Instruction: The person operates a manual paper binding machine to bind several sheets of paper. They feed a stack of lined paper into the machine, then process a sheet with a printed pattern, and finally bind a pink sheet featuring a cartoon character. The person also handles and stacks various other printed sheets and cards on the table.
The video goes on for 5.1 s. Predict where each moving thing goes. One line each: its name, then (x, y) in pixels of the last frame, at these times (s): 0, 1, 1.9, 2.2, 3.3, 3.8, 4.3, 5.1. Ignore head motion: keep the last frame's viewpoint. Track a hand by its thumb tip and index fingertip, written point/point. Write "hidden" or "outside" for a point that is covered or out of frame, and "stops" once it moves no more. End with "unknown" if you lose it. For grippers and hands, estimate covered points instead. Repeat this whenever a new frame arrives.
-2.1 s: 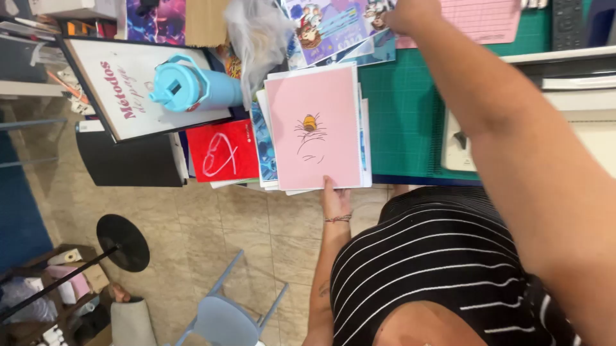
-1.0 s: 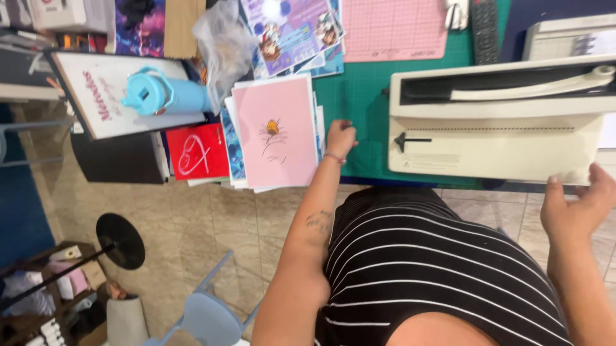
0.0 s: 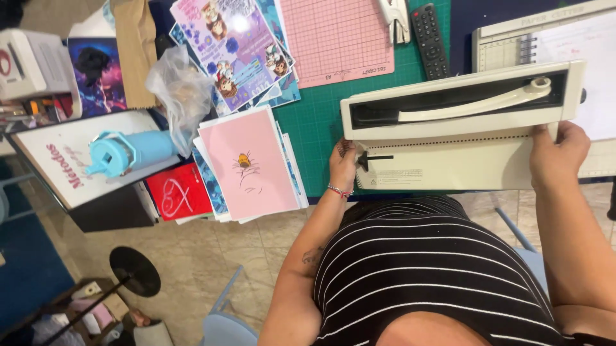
cream binding machine: (457, 129) (363, 157) (374, 136) (383, 136) (372, 139) stops
cream lever handle with black grip: (457, 107) (457, 107) (457, 107) (457, 107) (457, 107) (457, 107) (457, 107) (376, 123)
wire binding coils: (354, 168) (294, 189) (300, 174) (284, 166) (440, 182) (510, 97) (487, 115) (512, 92)
left hand: (353, 146)/(351, 137) (293, 167)/(290, 162) (298, 156)/(295, 151) (295, 159)/(291, 148) (401, 180)/(401, 145) (316, 172)/(316, 161) (320, 176)/(318, 165) (361, 137)/(356, 124)
right hand: (538, 121)/(541, 136) (439, 159)/(450, 155) (438, 143)/(464, 126) (442, 161)/(460, 140) (429, 181)/(436, 153) (496, 111)/(525, 85) (480, 109)/(478, 101) (457, 99)/(454, 99)

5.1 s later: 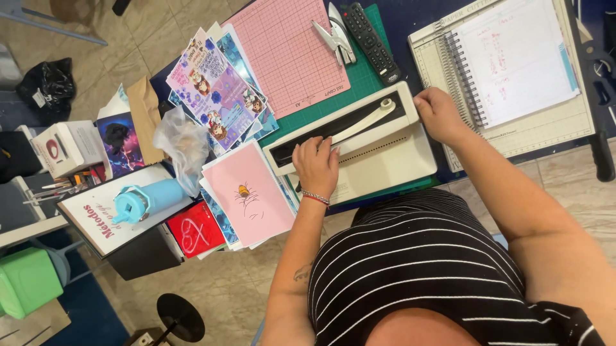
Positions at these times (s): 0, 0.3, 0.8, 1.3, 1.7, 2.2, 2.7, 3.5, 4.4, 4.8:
cream lever handle with black grip: (345, 134) (345, 133) (328, 160) (318, 178) (318, 183) (319, 180) stops
left hand: (336, 149)/(329, 139) (330, 146)/(330, 135) (314, 173)/(319, 164) (305, 195)/(309, 185) (307, 200)/(310, 191) stops
right hand: (416, 96)/(415, 97) (423, 103)/(419, 90) (422, 106)/(419, 94) (419, 107)/(416, 102) (424, 113)/(419, 99) (420, 103)/(417, 104) (422, 107)/(417, 103) (422, 113)/(416, 98) (419, 101)/(417, 103) (418, 102)/(414, 103)

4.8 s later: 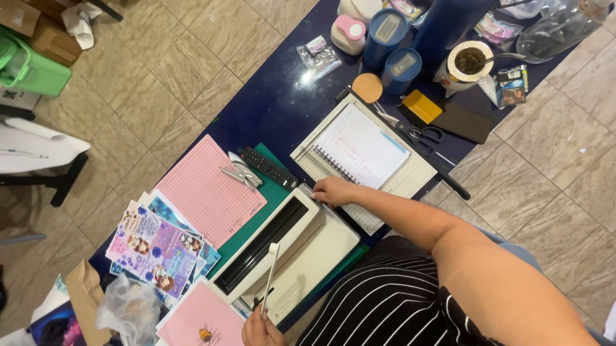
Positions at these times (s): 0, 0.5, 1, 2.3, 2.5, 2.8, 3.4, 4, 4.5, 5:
cream lever handle with black grip: (267, 291) (266, 296) (260, 306) (267, 301) (268, 301) (269, 301) (271, 296) stops
wire binding coils: (322, 175) (322, 175) (322, 175) (322, 175) (322, 175) (341, 203) (352, 196) stops
left hand: (264, 314)/(263, 303) (261, 326)/(261, 315) (257, 324)/(258, 313) (261, 321)/(263, 310) (262, 321)/(263, 310) (263, 320)/(265, 309) (265, 315)/(266, 304) stops
right hand: (312, 197)/(312, 198) (323, 202)/(313, 194) (320, 200)/(312, 192) (317, 201)/(311, 194) (321, 201)/(309, 194) (330, 200)/(315, 185) (330, 175)/(333, 176) (315, 197)/(318, 200) stops

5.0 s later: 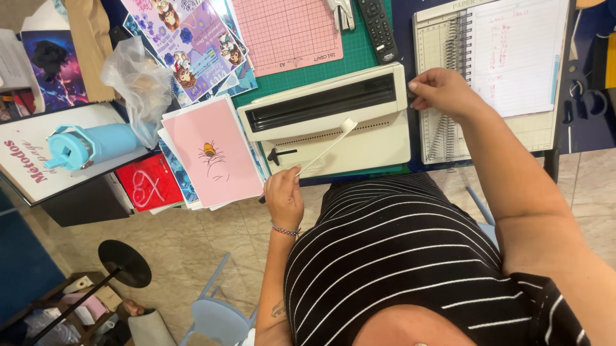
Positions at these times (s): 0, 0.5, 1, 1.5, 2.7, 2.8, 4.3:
cream lever handle with black grip: (309, 162) (306, 165) (305, 168) (304, 171) (407, 134) (423, 144) (449, 110)
left hand: (294, 177)/(300, 167) (293, 178)/(298, 170) (291, 181)/(297, 172) (290, 186)/(296, 176) (361, 190)/(365, 169) (353, 182)/(356, 162) (319, 136)/(304, 86)
right hand: (411, 87)/(412, 85) (413, 89)/(414, 89) (413, 89)/(411, 88) (416, 90)/(412, 86) (393, 150)/(376, 142) (419, 149)/(403, 141) (426, 92)/(429, 106)

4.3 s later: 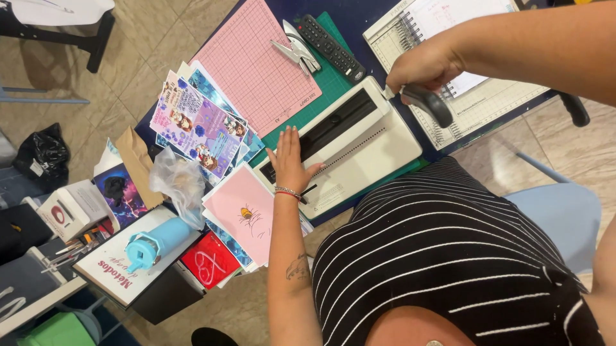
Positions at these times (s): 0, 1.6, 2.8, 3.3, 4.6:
pink cartoon cover sheet with white back: (244, 215) (254, 214) (351, 210) (366, 182) (366, 177)
left hand: (324, 164)/(294, 129) (259, 256)/(235, 258) (321, 270)/(295, 260) (339, 237)/(330, 228) (355, 205)/(324, 188)
right hand: (389, 91)/(399, 100) (380, 158)/(384, 158) (394, 226)/(386, 200) (399, 183)/(406, 172) (396, 176)/(400, 167)

